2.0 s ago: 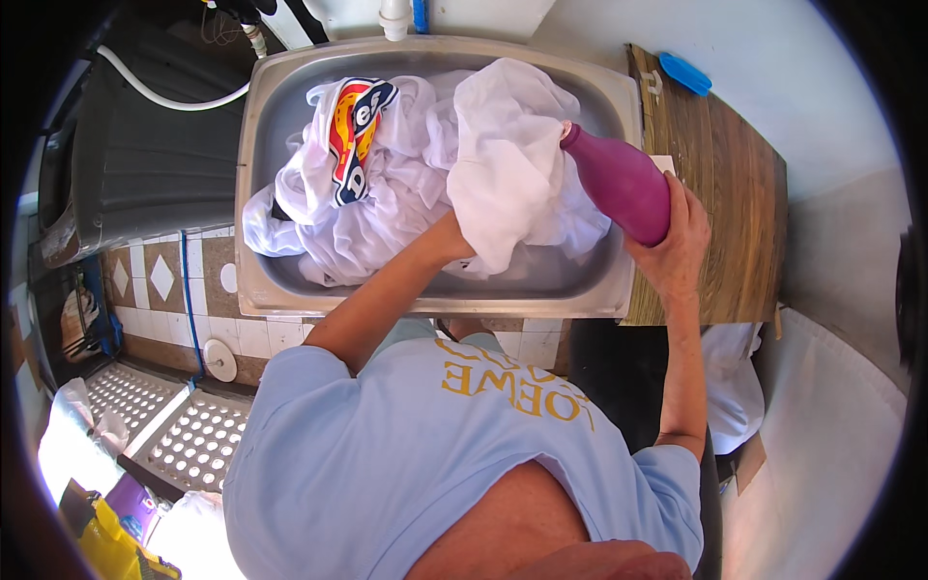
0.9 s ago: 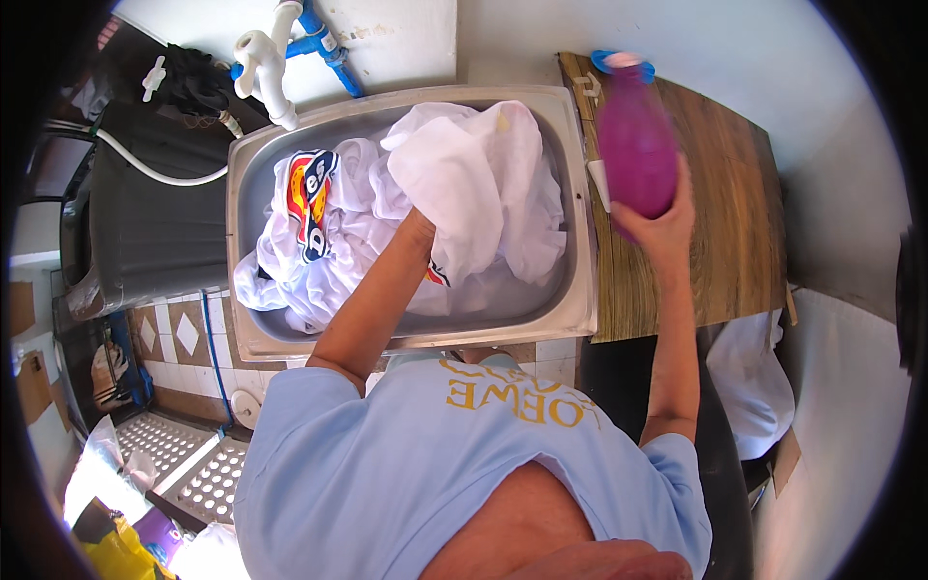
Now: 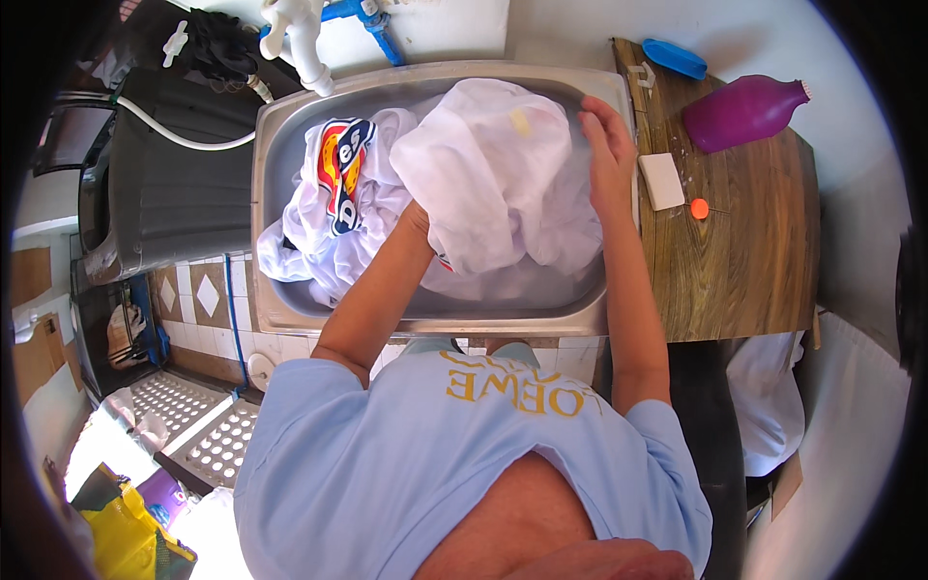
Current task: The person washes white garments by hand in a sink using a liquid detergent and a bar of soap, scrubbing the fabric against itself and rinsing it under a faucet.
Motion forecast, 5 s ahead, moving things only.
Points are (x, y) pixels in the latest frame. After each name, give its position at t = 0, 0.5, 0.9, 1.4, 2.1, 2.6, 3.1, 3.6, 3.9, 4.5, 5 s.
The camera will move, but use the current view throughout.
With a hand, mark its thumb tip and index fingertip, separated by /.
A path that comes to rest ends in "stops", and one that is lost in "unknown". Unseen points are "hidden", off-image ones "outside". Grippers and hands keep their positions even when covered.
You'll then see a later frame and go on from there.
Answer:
white garment with small logo: (493, 181) (472, 183) (482, 190) (482, 190) (482, 190) (482, 190) (482, 190) (482, 190) (474, 194) (476, 198) (486, 202)
white bar of soap: (661, 181) (661, 181) (661, 181) (661, 181) (661, 181) (653, 178) (662, 163) (596, 134) (507, 151) (534, 160) (583, 153)
left hand: (461, 156)/(489, 141) (402, 169)/(419, 156) (361, 158)/(369, 141) (357, 144)/(359, 99) (316, 16)/outside (287, 20)/outside (318, 8)/outside (420, 150)/(409, 126) (442, 149)/(442, 141) (455, 142)/(464, 143) (450, 147)/(460, 152)
right hand: (589, 121)/(593, 104) (563, 146)/(562, 137) (549, 148)/(557, 116) (583, 170)/(586, 152) (584, 184)/(585, 168) (638, 180)/(661, 155) (655, 167)/(658, 145) (579, 133)/(595, 106) (492, 155)/(499, 130) (542, 138)/(524, 122) (601, 132)/(581, 122)

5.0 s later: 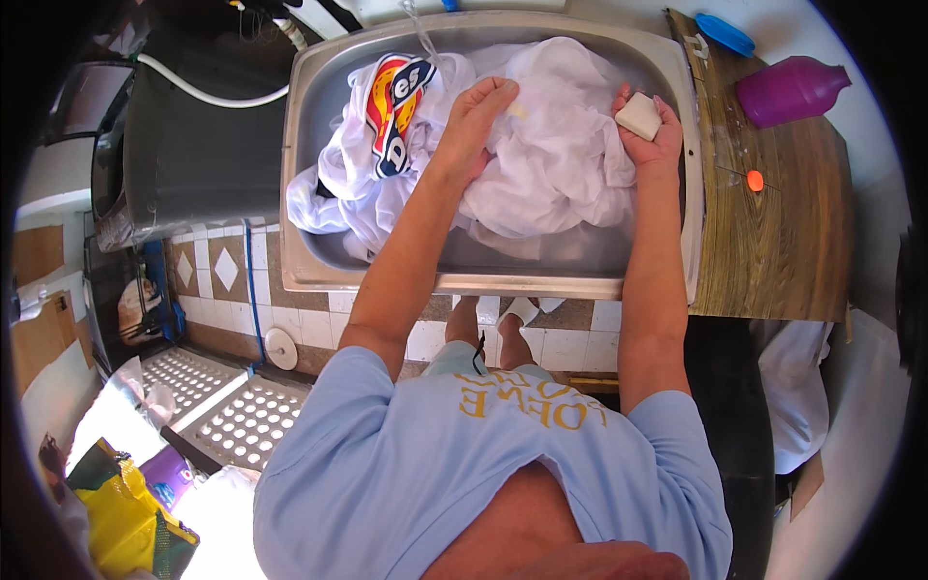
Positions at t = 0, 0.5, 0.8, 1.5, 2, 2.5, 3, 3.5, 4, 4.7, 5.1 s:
white garment with small logo: (551, 148) (539, 146) (565, 152) (575, 148) (549, 157) (552, 151) (561, 141) (544, 154) (538, 160) (539, 157) (559, 154)
white bar of soap: (638, 116) (603, 89) (515, 77) (511, 86) (636, 111) stops
left hand: (515, 87)/(524, 93) (516, 89)/(527, 91) (515, 98)/(525, 88) (517, 91)/(535, 85) (525, 87)/(537, 93) (554, 66)/(541, 79) (577, 84)/(571, 87) (508, 55)/(515, 83) (523, 94)/(518, 97) (516, 89)/(511, 92) (512, 90)/(511, 92)
right hand: (655, 97)/(635, 86) (599, 68)/(592, 48) (497, 80)/(514, 63) (490, 97)/(503, 72) (561, 105)/(559, 107) (576, 81)/(562, 85) (594, 84)/(566, 91) (566, 92)/(581, 79) (541, 124)/(542, 111) (549, 115)/(550, 107) (683, 364)/(678, 370)

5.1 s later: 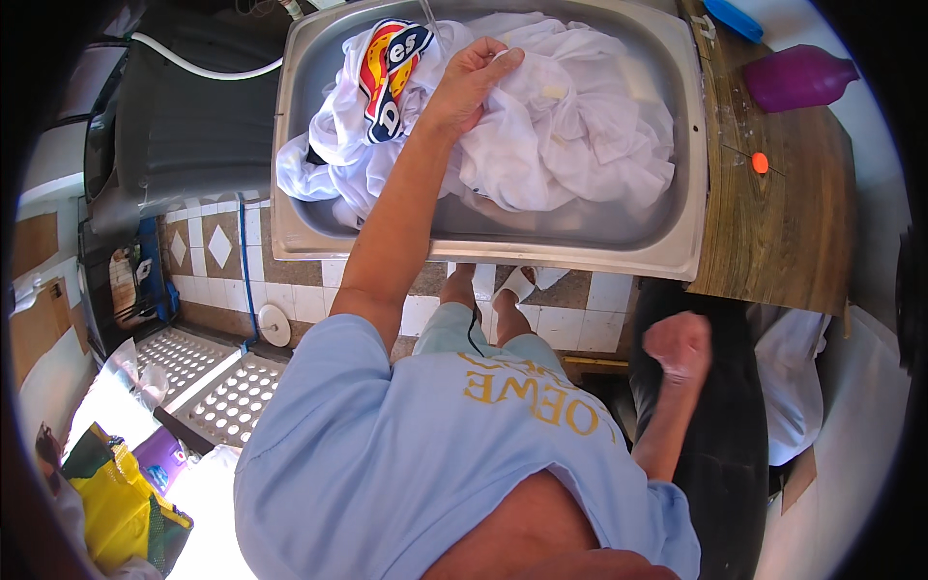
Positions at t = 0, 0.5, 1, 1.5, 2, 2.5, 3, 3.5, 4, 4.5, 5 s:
white garment with small logo: (563, 122) (562, 119) (540, 120) (541, 122) (555, 120) (552, 128) (561, 113) (573, 130) (570, 128) (566, 123) (587, 124)
left hand: (516, 55)/(516, 57) (517, 60)/(527, 60) (514, 47)/(515, 55) (563, 69)/(556, 69) (601, 105)/(611, 97) (578, 73)/(577, 74) (604, 90)/(600, 89) (602, 89)/(585, 80) (587, 61)/(585, 69) (581, 52)/(582, 61) (578, 48)/(579, 58)
right hand: (683, 345)/(677, 352) (643, 179)/(647, 145) (586, 67)/(575, 75) (586, 55)/(547, 62) (603, 68)/(562, 63) (603, 72)/(562, 65) (622, 84)/(584, 78) (630, 103)/(638, 92) (624, 116)/(631, 100) (601, 106)/(604, 97) (720, 43)/(719, 38)

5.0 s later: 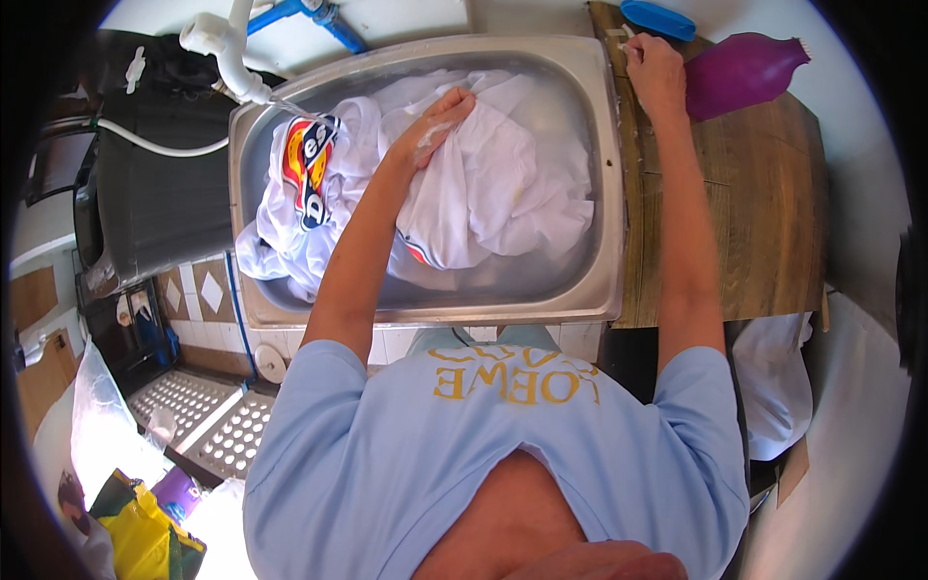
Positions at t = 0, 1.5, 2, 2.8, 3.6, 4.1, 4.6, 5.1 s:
white garment with small logo: (496, 174) (468, 188) (467, 187) (468, 191) (474, 193) (489, 192) (480, 187) (480, 185)
left hand: (475, 99)/(480, 107) (475, 133)/(477, 120) (475, 133)/(481, 119) (475, 131)/(480, 120) (477, 134)/(481, 124) (479, 141)/(488, 121) (458, 125)/(481, 120) (486, 126)/(483, 119)
right hand: (633, 46)/(632, 39) (518, 144)/(518, 136) (508, 149)/(509, 144) (515, 153)/(519, 146) (532, 156)/(534, 153) (574, 375)/(573, 377) (595, 202)/(595, 181) (527, 121)/(534, 130)

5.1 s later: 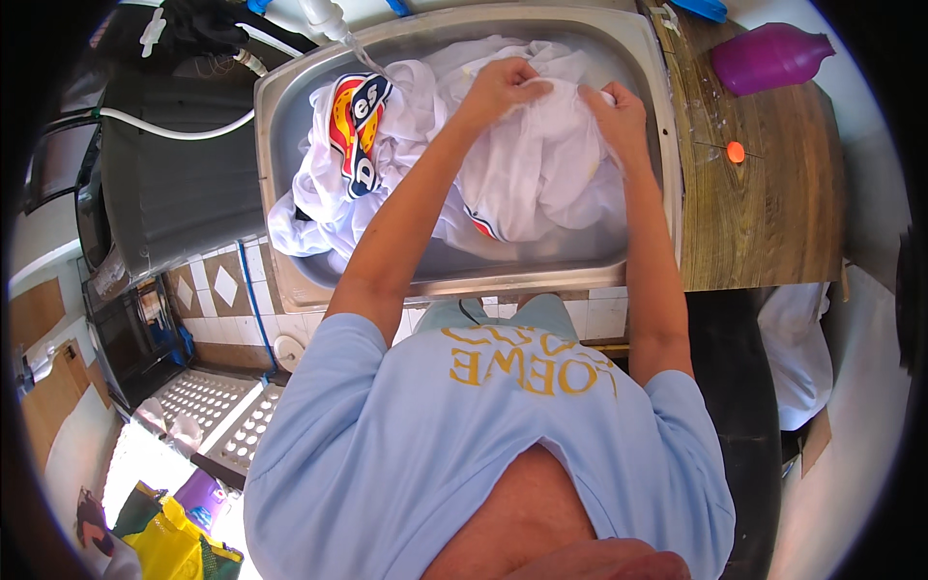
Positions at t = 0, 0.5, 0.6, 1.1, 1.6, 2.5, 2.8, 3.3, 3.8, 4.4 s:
white garment with small logo: (539, 151) (540, 142) (539, 133) (534, 146) (533, 139) (539, 151) (543, 142) (541, 141) (544, 129) (527, 146)
left hand: (548, 93)/(541, 86) (572, 73)/(558, 79) (616, 107)/(603, 108) (586, 84)/(575, 85) (569, 75)/(565, 73) (565, 108)/(554, 101) (557, 90)/(553, 88) (589, 67)/(574, 77) stops
right hand: (587, 91)/(592, 100) (580, 78)/(572, 89) (584, 76)/(562, 85) (566, 68)/(540, 72) (583, 69)/(555, 71) (595, 83)/(599, 97) (602, 74)/(603, 79) (582, 69)/(558, 63) (597, 71)/(575, 68) (576, 61)/(548, 63)

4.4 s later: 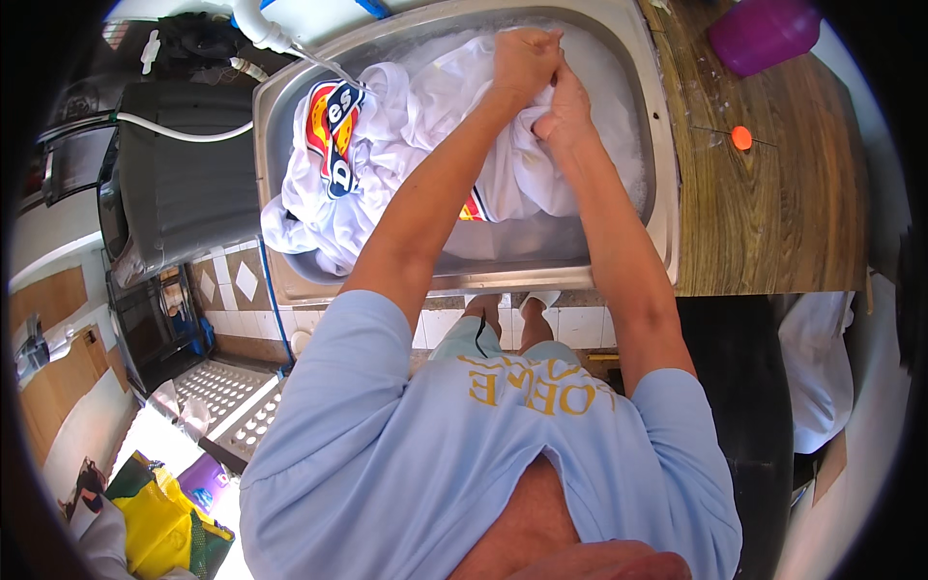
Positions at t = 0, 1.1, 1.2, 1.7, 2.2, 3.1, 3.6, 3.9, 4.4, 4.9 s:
white garment with small logo: (516, 139) (523, 139) (523, 133) (533, 136) (495, 147) (506, 132) (508, 126) (512, 123) (518, 135) (548, 141)
left hand: (575, 49)/(561, 64) (523, 76)/(509, 69) (532, 62)/(524, 61) (545, 44)/(537, 61) (416, 77)/(420, 112) (454, 81)/(455, 89) (449, 84)/(453, 93) (453, 86)/(458, 92) (497, 49)/(517, 57) (518, 70)/(545, 66)
right hand: (566, 48)/(537, 52) (563, 45)/(568, 65) (564, 37)/(557, 60) (541, 32)/(523, 48) (539, 144)/(535, 136) (561, 158)/(560, 154) (688, 2)/outside outside (565, 47)/(570, 59) (653, 58)/(647, 64)

